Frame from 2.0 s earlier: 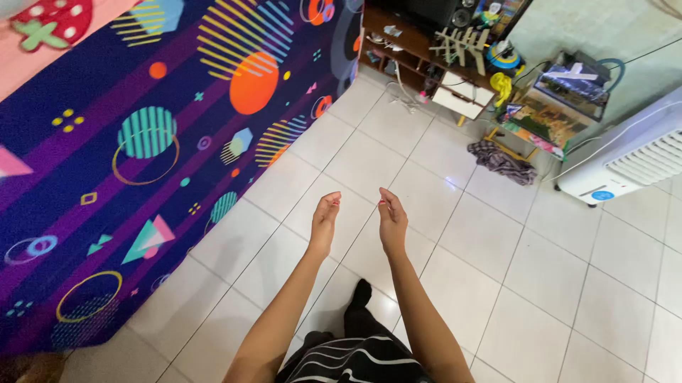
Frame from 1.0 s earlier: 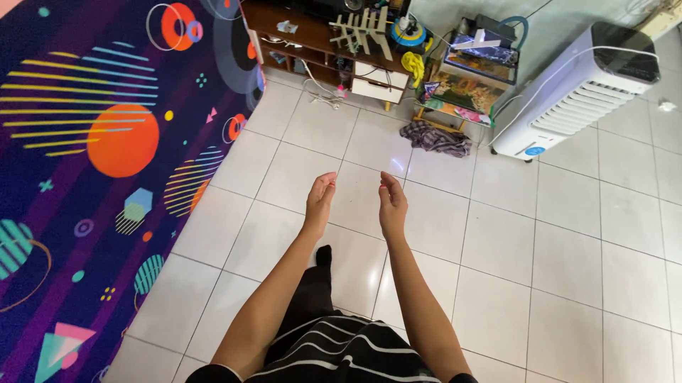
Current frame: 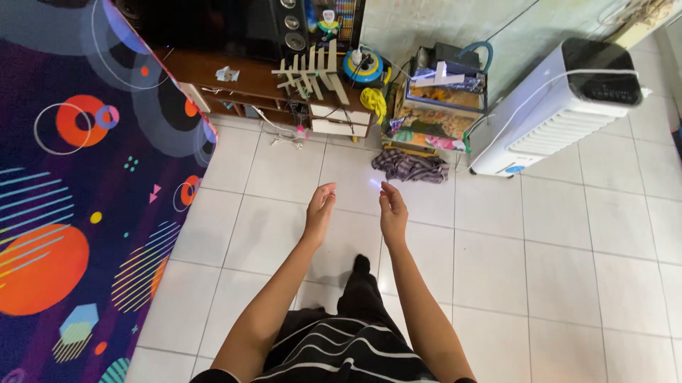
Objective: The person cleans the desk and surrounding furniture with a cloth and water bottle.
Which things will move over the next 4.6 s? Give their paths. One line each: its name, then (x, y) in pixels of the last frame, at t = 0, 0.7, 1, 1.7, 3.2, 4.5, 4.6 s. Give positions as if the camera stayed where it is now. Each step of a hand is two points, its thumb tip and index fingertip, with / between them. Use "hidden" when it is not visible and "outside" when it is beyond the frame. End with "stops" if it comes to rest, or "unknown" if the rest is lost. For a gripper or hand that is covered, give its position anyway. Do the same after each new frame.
left hand: (333, 196)/(335, 185) (361, 121)/(359, 115) (355, 96)/(354, 92) (348, 69)/(346, 68) (354, 79)/(351, 78) (367, 71)/(368, 70) (370, 71)/(371, 68)
right hand: (383, 195)/(382, 183) (411, 112)/(410, 102) (401, 94)/(401, 87) (389, 73)/(390, 70) (370, 92)/(366, 85) (378, 71)/(379, 71) (381, 67)/(383, 67)

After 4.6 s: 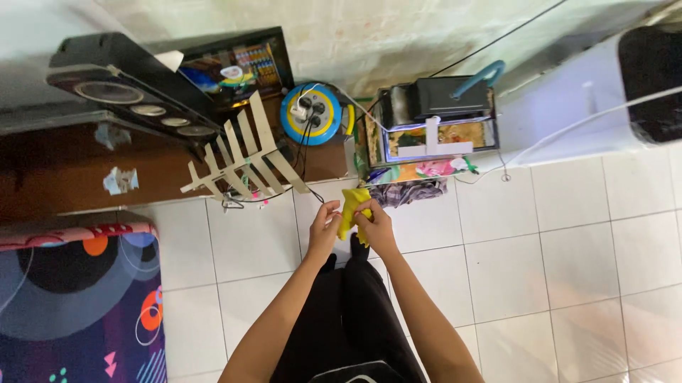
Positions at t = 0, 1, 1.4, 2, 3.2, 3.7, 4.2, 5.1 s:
yellow cloth: (355, 211) (457, 286) (515, 332) outside outside outside outside outside
left hand: (339, 216)/(338, 204) (458, 320)/(467, 286) (530, 364)/(524, 345) outside outside outside outside outside
right hand: (356, 214)/(359, 211) (497, 332)/(515, 294) outside outside outside outside outside outside

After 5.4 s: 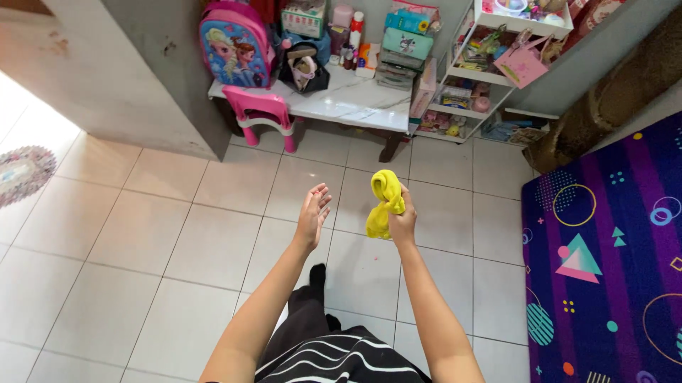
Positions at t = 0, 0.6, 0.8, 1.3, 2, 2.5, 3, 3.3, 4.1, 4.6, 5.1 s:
yellow cloth: (385, 202) (400, 128) (401, 118) (414, 93) (420, 76) (406, 74) (398, 89) (398, 92) (388, 95) (392, 94) (383, 91)
left hand: (318, 193)/(324, 185) (341, 113)/(347, 112) (344, 104)/(350, 105) (360, 81)/(363, 84) (371, 78)/(370, 81) (362, 76)/(362, 77) (358, 88)/(357, 89) (359, 90)/(357, 91) (361, 91)/(358, 89) stops
right hand: (388, 200)/(393, 182) (402, 126)/(410, 111) (404, 115)/(412, 103) (419, 92)/(423, 80) (423, 75)/(425, 64) (409, 73)/(412, 66) (400, 89)/(403, 82) (399, 92)/(403, 87) (382, 98)/(390, 87) (387, 96)/(392, 87) (380, 95)/(385, 83)

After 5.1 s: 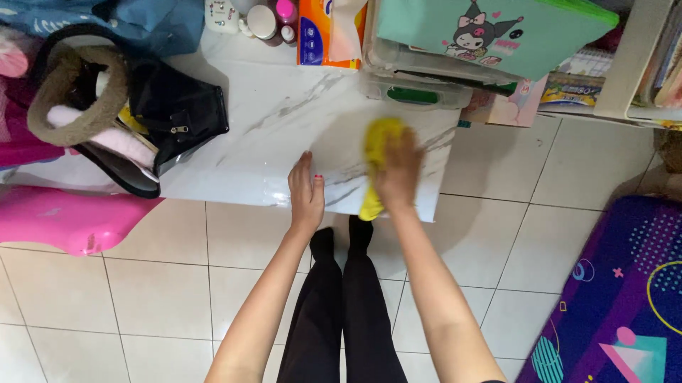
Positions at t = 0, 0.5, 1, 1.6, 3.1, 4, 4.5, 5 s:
yellow cloth: (382, 160) (359, 172) (391, 148) (332, 120) (296, 189) (283, 168) (259, 174) (273, 183)
left hand: (320, 176)/(309, 153) (310, 183)/(299, 161) (281, 192)/(272, 172) (248, 190)/(239, 171) (226, 226)/(215, 208) (191, 211)/(181, 192) (155, 220)/(141, 210) (125, 201)/(91, 199)
right hand: (372, 164)/(388, 132) (351, 180)/(363, 148) (373, 151)/(395, 126) (307, 130)/(314, 90) (278, 209)/(269, 181) (254, 184)/(233, 162) (227, 201)/(213, 169) (115, 156)/(117, 96)

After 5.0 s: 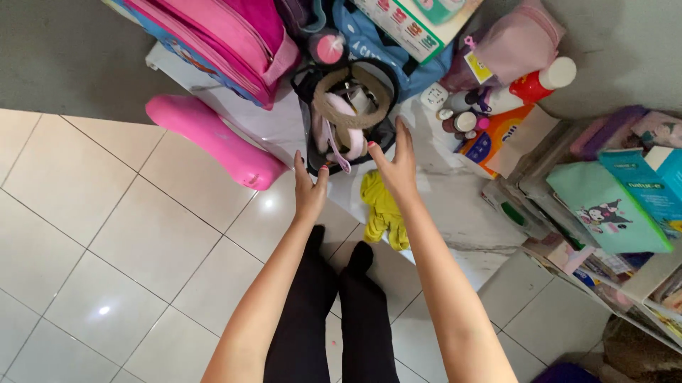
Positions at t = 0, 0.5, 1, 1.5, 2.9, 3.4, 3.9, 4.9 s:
black bag with headbands: (350, 115) (347, 116) (347, 126) (393, 155) (489, 241) (497, 246) (494, 239) (494, 239)
left hand: (324, 167)/(296, 150) (313, 148)/(316, 151) (315, 150)/(323, 155) (360, 182)/(366, 187) (488, 273)/(477, 275) (470, 259)/(466, 257) (450, 241)/(450, 230) (340, 138)/(340, 120)
right hand: (372, 146)/(400, 117) (375, 132)/(381, 114) (397, 148)/(393, 146) (451, 192)/(449, 185) (550, 264)/(547, 257) (560, 276)/(564, 271) (566, 278)/(592, 266) (408, 147)/(416, 128)

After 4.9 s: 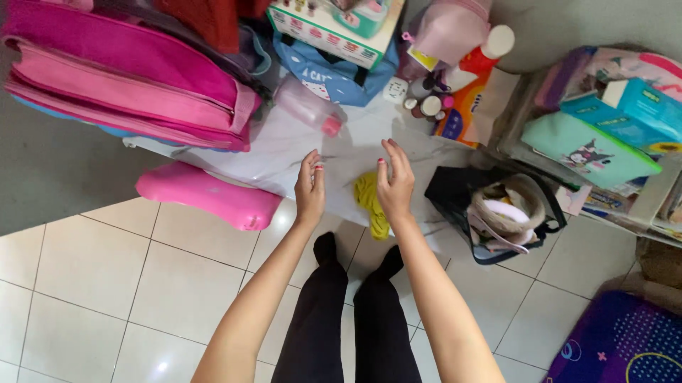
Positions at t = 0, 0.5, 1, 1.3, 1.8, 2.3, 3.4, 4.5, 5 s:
yellow cloth: (370, 202) (370, 202) (370, 202) (370, 202) (370, 202) (375, 195) (395, 147) (336, 174) (391, 143)
clear water bottle with pink cap: (309, 107) (309, 107) (307, 105) (315, 116) (351, 159) (328, 161) (304, 154) (280, 168) (293, 191)
left hand: (320, 169)/(315, 152) (301, 139)/(292, 120) (300, 140)/(292, 122) (310, 144)/(297, 120) (347, 172)/(334, 133) (344, 173)/(318, 155) (322, 163)/(300, 149) (296, 173)/(268, 163) (308, 195)/(277, 185)
right hand: (384, 160)/(385, 142) (326, 128)/(335, 104) (318, 124)/(331, 102) (326, 132)/(338, 112) (364, 158)/(372, 137) (372, 208)/(376, 183) (386, 143)/(400, 123) (333, 177)/(316, 160) (371, 148)/(377, 126)

